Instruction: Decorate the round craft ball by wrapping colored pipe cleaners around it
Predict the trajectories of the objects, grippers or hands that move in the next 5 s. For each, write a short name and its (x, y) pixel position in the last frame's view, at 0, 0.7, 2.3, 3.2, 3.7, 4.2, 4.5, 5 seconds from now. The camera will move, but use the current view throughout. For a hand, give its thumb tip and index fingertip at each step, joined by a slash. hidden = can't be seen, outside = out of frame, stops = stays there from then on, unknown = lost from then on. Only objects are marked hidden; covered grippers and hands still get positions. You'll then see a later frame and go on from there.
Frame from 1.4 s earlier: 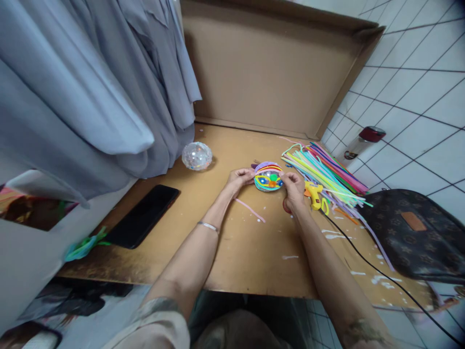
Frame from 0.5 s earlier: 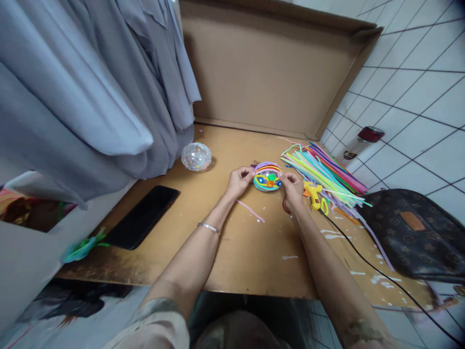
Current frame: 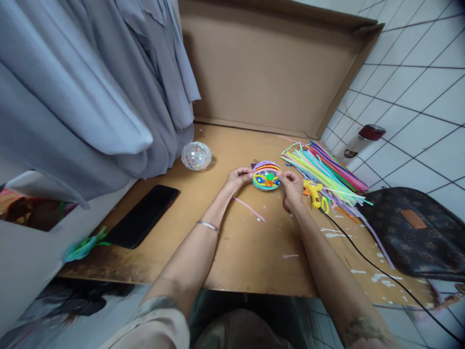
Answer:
right hand: (277, 172)/(284, 178) (277, 172)/(284, 179) (271, 181)/(267, 176) (270, 178)/(268, 181) (271, 180)/(269, 182) (279, 180)/(277, 181) (281, 177)/(277, 180) (279, 173)/(281, 183)

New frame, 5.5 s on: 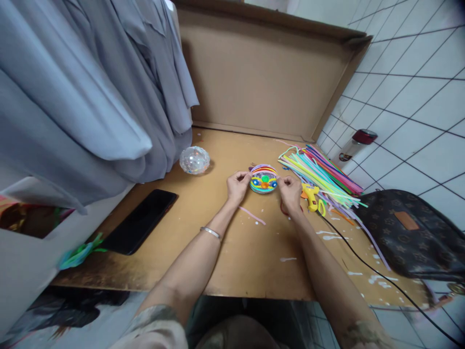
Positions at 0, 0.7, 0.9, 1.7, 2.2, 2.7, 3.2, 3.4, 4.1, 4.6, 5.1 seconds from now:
pink pipe cleaner: (264, 173) (265, 170) (264, 170) (263, 171) (264, 173) (264, 174) (264, 174) (265, 174) (259, 169) (260, 169) (245, 153)
left hand: (252, 173)/(251, 176) (254, 173)/(251, 176) (255, 174)/(251, 176) (252, 174)/(251, 176) (255, 175)/(253, 178) (254, 174)/(254, 178) (254, 176)/(254, 177) (253, 176)/(254, 178) (244, 175)/(245, 177) (244, 174)/(243, 177) (237, 171)/(239, 174)
right hand: (278, 177)/(281, 186) (280, 178)/(282, 186) (280, 178)/(281, 186) (278, 174)/(282, 188) (276, 175)/(282, 188) (276, 174)/(282, 187) (276, 174)/(282, 187) (276, 174)/(282, 187) (292, 168)/(278, 183) (286, 169)/(276, 181) (280, 175)/(275, 180)

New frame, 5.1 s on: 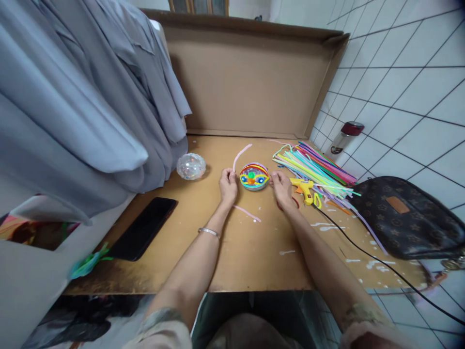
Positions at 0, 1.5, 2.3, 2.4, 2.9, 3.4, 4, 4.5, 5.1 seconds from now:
pink pipe cleaner: (238, 155) (248, 152) (265, 162) (265, 160) (270, 167) (266, 171) (240, 186) (231, 180) (233, 179)
pink pipe cleaner: (247, 212) (267, 170) (273, 169) (274, 169) (272, 167) (264, 175) (241, 188) (232, 183) (235, 182)
left hand: (232, 172)/(234, 175) (249, 176)/(247, 183) (255, 181)/(251, 185) (256, 180)/(251, 186) (258, 181)/(253, 190) (253, 182)/(249, 187) (238, 171)/(238, 175) (227, 167)/(226, 169) (230, 167)/(230, 169)
right hand: (273, 173)/(269, 178) (267, 168)/(273, 169) (269, 167)/(274, 170) (270, 167)/(274, 170) (269, 166)/(272, 167) (261, 172)/(259, 176) (242, 187)/(237, 194) (246, 180)/(236, 195) (248, 178)/(238, 189)

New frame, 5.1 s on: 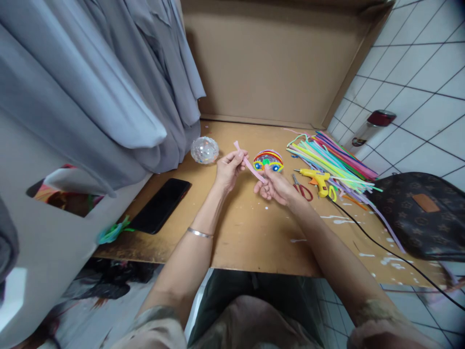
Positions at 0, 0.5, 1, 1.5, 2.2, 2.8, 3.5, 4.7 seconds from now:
pink pipe cleaner: (248, 164) (247, 162) (242, 168) (241, 169) (242, 162) (258, 171) (253, 172) (232, 178)
pink pipe cleaner: (250, 168) (248, 165) (243, 172) (240, 179) hidden hidden hidden (233, 183)
red-handled scissors: (302, 188) (302, 188) (302, 188) (295, 189) (256, 179) (268, 187) (265, 188) (278, 212)
left hand: (247, 151)/(246, 154) (244, 151)/(244, 154) (240, 153)/(240, 155) (249, 154)/(249, 159) (247, 157)/(250, 162) (259, 173)/(261, 176) (254, 176)/(257, 179) (234, 152)/(232, 160)
right hand: (264, 165)/(252, 175) (254, 177)/(254, 184) (248, 185)/(246, 193) (298, 192)/(298, 190) (251, 181)/(253, 174) (257, 185)/(257, 182) (255, 188)/(257, 190) (279, 219)/(274, 221)

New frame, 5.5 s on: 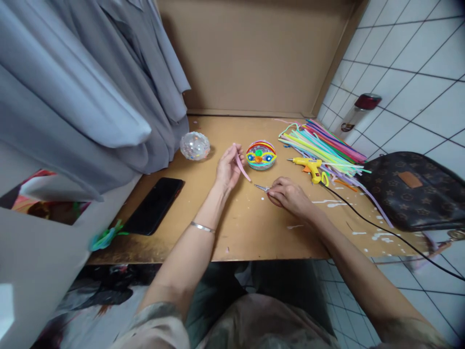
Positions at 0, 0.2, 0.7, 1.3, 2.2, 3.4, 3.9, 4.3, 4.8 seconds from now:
pink pipe cleaner: (240, 166) (247, 169) (257, 169) (263, 158) (276, 148) (266, 162) (262, 162) (264, 155) (265, 161)
pink pipe cleaner: (242, 169) (248, 174) (255, 170) (243, 198) stops
left hand: (238, 143)/(238, 148) (253, 151)/(250, 150) (259, 159)/(252, 158) (253, 156)/(250, 151) (231, 153)/(233, 154) (256, 166)/(255, 167) (251, 163)/(250, 164) (245, 157)/(246, 159) (250, 159)/(253, 156)
right hand: (271, 190)/(267, 196) (263, 177)/(256, 174) (261, 174)/(259, 178) (270, 167)/(267, 174) (288, 156)/(283, 166) (277, 166)/(274, 155) (277, 165)/(273, 168) (285, 162)/(278, 161) (281, 165)/(274, 163)

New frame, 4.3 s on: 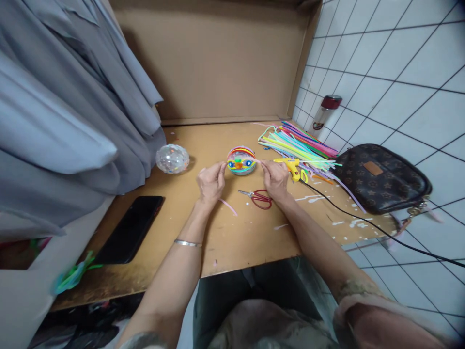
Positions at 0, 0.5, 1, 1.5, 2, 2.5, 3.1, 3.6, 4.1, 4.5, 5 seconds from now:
pink pipe cleaner: (243, 160) (245, 165) (243, 164) (238, 146) (239, 150) stops
left hand: (224, 165)/(226, 166) (229, 166)/(233, 163) (226, 166)/(228, 166) (224, 155)/(226, 156) (226, 158)/(227, 158) (232, 160)/(232, 160) (231, 159)/(230, 161) stops
right hand: (264, 165)/(258, 164) (261, 168)/(255, 166) (263, 169)/(253, 165) (254, 149)/(248, 151) (253, 154)/(248, 157) (258, 157)/(255, 156) (255, 157)/(258, 156) stops

